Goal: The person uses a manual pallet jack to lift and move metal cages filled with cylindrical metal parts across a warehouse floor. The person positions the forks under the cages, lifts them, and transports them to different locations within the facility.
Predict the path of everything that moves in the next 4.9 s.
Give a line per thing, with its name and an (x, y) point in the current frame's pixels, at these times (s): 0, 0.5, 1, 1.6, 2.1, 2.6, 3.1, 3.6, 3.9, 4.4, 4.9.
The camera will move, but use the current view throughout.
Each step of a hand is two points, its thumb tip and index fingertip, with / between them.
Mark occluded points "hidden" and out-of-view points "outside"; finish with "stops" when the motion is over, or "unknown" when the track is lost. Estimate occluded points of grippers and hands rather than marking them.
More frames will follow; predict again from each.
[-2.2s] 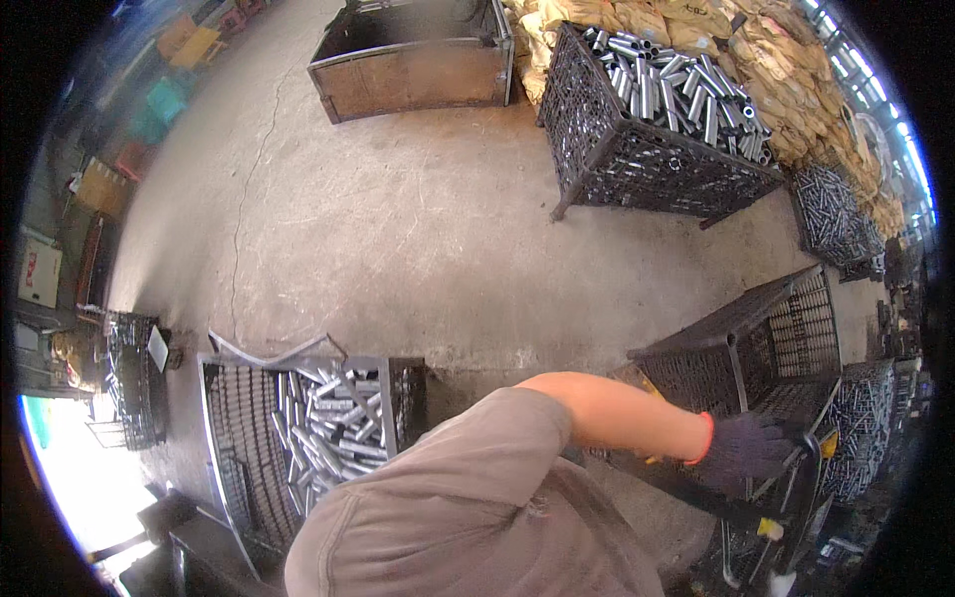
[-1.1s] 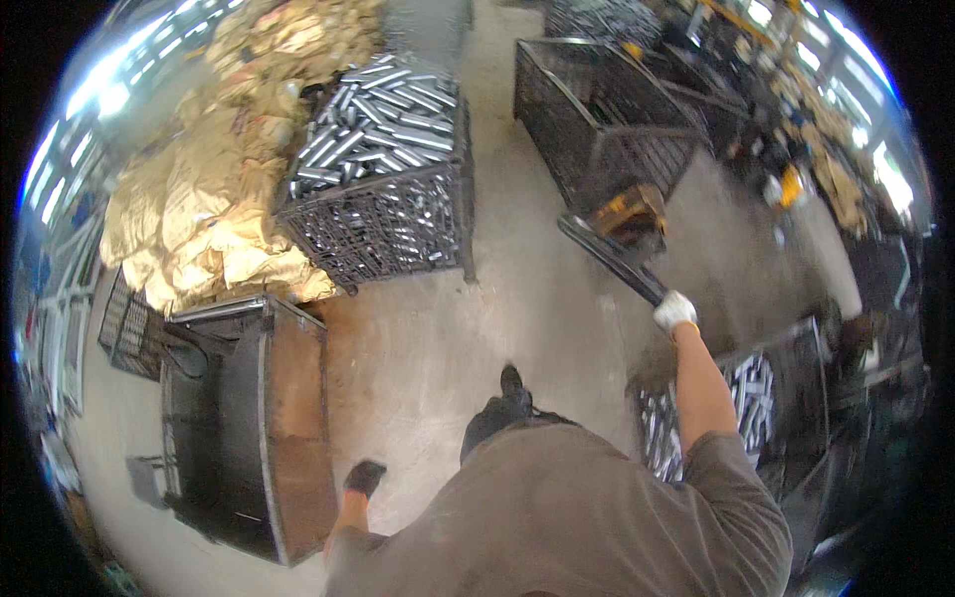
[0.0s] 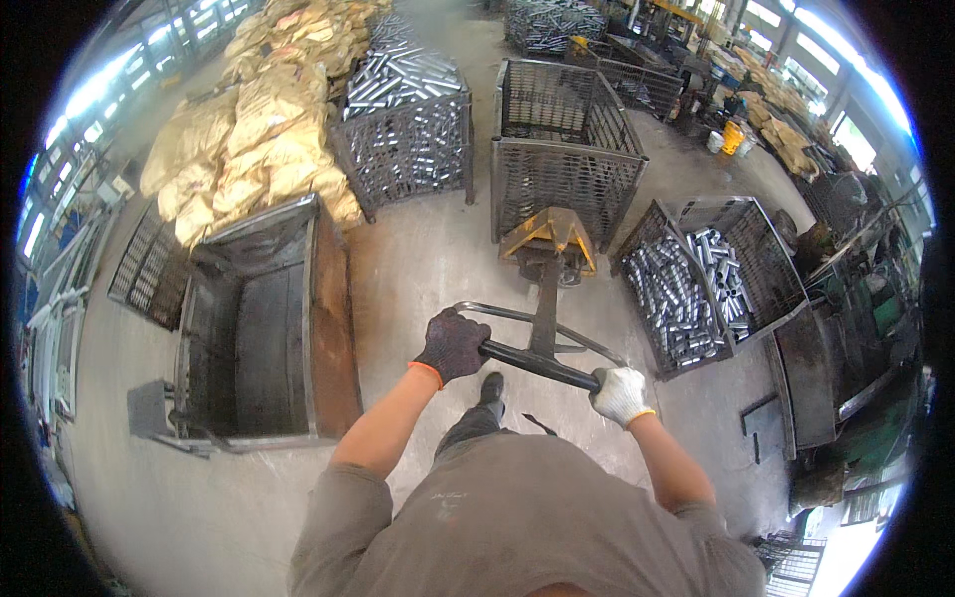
yellow manual pallet jack: (549, 242) (488, 415) (372, 561) outside outside outside hidden hidden hidden hidden hidden
empty wire mesh cage: (564, 152) (518, 310) (358, 500) outside outside outside hidden hidden hidden hidden hidden
left hand: (484, 353)/(478, 347) (483, 546)/(480, 538) outside outside outside unknown
right hand: (597, 393)/(596, 388) (616, 549)/(617, 538) outside outside unknown

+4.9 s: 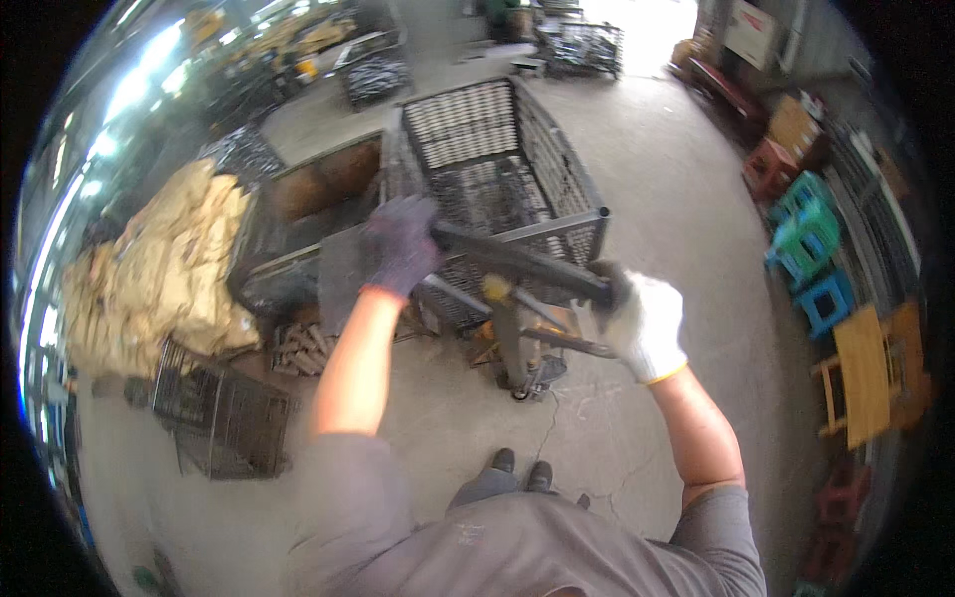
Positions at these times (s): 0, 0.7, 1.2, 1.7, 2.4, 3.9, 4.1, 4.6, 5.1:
yellow manual pallet jack: (510, 336) (471, 408) (462, 408) (447, 477) (469, 523) outside outside outside outside
empty wire mesh cage: (495, 179) (441, 247) (503, 204) stops
left hand: (435, 228)/(437, 210) (426, 284)/(412, 267) (422, 295)/(406, 280) (417, 411)/(409, 392) outside/(421, 595) outside outside outside (175, 593)/(173, 588)
right hand: (597, 296)/(606, 267) (620, 329)/(623, 305) (612, 347)/(616, 332) (613, 475)/(619, 462) outside outside outside outside outside

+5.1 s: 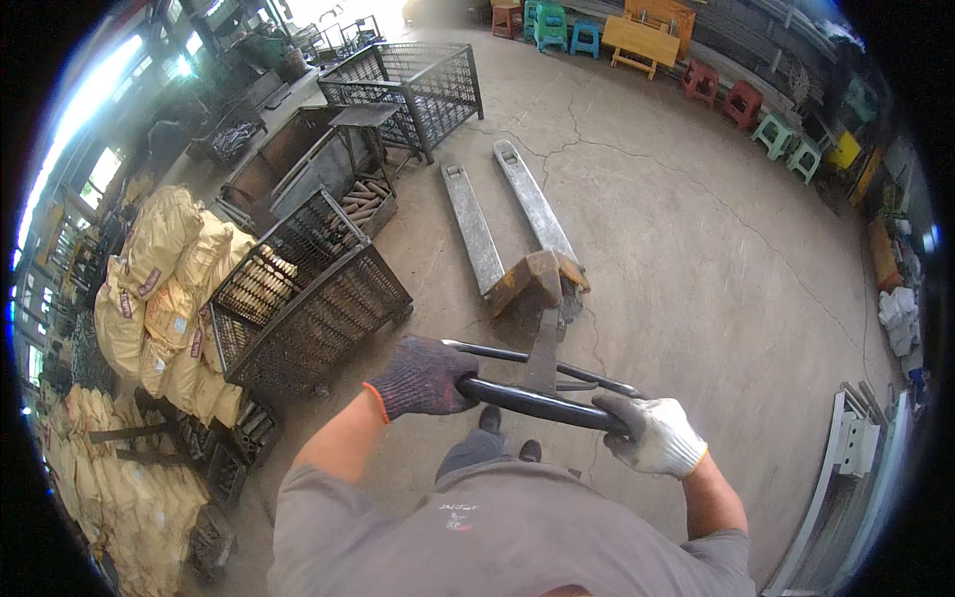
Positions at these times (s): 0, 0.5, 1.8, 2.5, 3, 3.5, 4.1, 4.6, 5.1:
yellow manual pallet jack: (534, 284) (460, 402) (445, 341) (455, 178) (492, 100) (548, 56) (573, 43) (564, 25) (543, 13)
left hand: (472, 394)/(458, 380) (353, 319)/(339, 315) (291, 304)/(280, 296) (347, 102)/(348, 94) (431, 41)/(433, 38) (549, 16)/(546, 14) (581, 3)/(577, 3) outside outside
right hand: (616, 437)/(602, 400) (492, 489)/(481, 453) (474, 234)/(473, 213) (458, 102)/(453, 85) (500, 56)/(502, 44) (616, 45)/(618, 36) (649, 26)/(648, 25) (616, 5)/(616, 4) outside

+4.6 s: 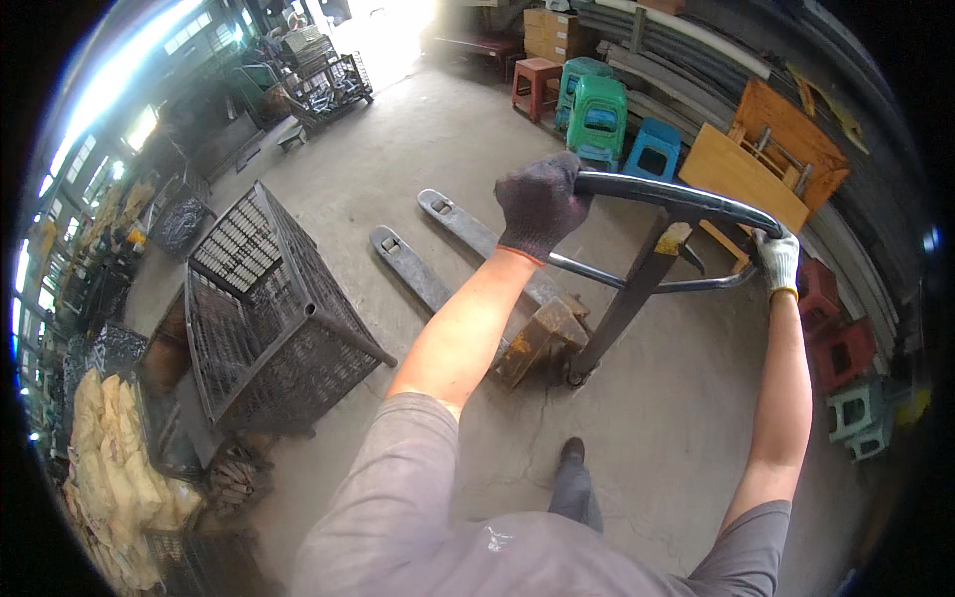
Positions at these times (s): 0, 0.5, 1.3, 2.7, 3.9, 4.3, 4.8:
yellow manual pallet jack: (543, 337) (538, 183) (414, 81) (230, 135) (139, 252) (122, 260) (116, 257)
left hand: (590, 177)/(570, 178) (541, 71)/(532, 71) (387, 39)/(383, 39) (206, 123)/(204, 125) (94, 308)/(93, 311) (93, 297)/(91, 300) (95, 273)/(94, 275)
right hand: (755, 229)/(757, 223) (648, 82)/(646, 84) (452, 24)/(453, 26) (218, 114)/(222, 116) (113, 252)/(113, 251) (109, 252)/(109, 250) (111, 239)/(111, 236)

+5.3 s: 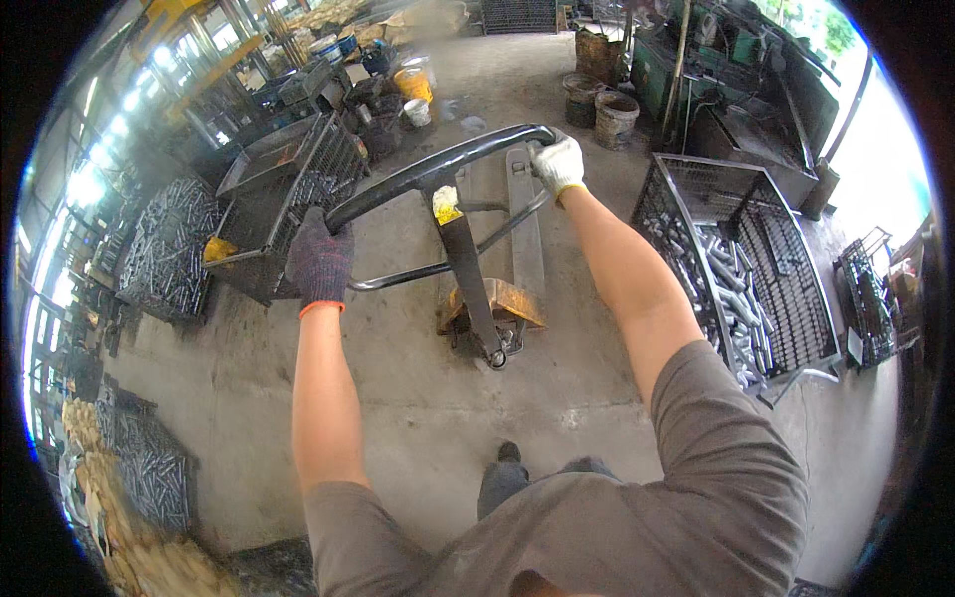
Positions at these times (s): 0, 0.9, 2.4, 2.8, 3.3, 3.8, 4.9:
yellow manual pallet jack: (489, 307) (460, 99) (496, 18) (506, 7) (503, 4) (501, 2) outside
left hand: (338, 221)/(318, 214) (372, 69)/(369, 66) outside outside outside outside outside
right hand: (530, 142)/(534, 136) (472, 60)/(479, 55) (543, 0)/outside outside outside outside outside

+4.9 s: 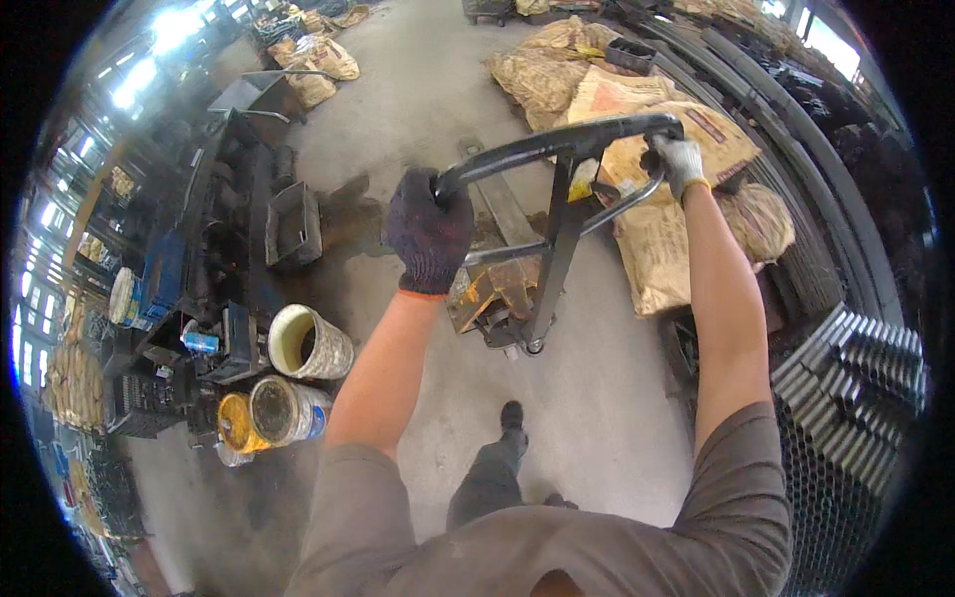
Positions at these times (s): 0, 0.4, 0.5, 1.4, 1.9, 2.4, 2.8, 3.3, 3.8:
yellow manual pallet jack: (498, 291) (439, 153) (431, 134) (397, 34) (409, 8) outside outside outside outside
left hand: (453, 182)/(434, 187) (357, 84)/(350, 85) (344, 74)/(337, 77) (352, 15)/(346, 18) (358, 3)/(356, 5) outside outside outside outside
right hand: (647, 135)/(647, 145) (510, 56)/(514, 64) (483, 43)/(493, 53) outside/(428, 3) outside outside outside outside outside

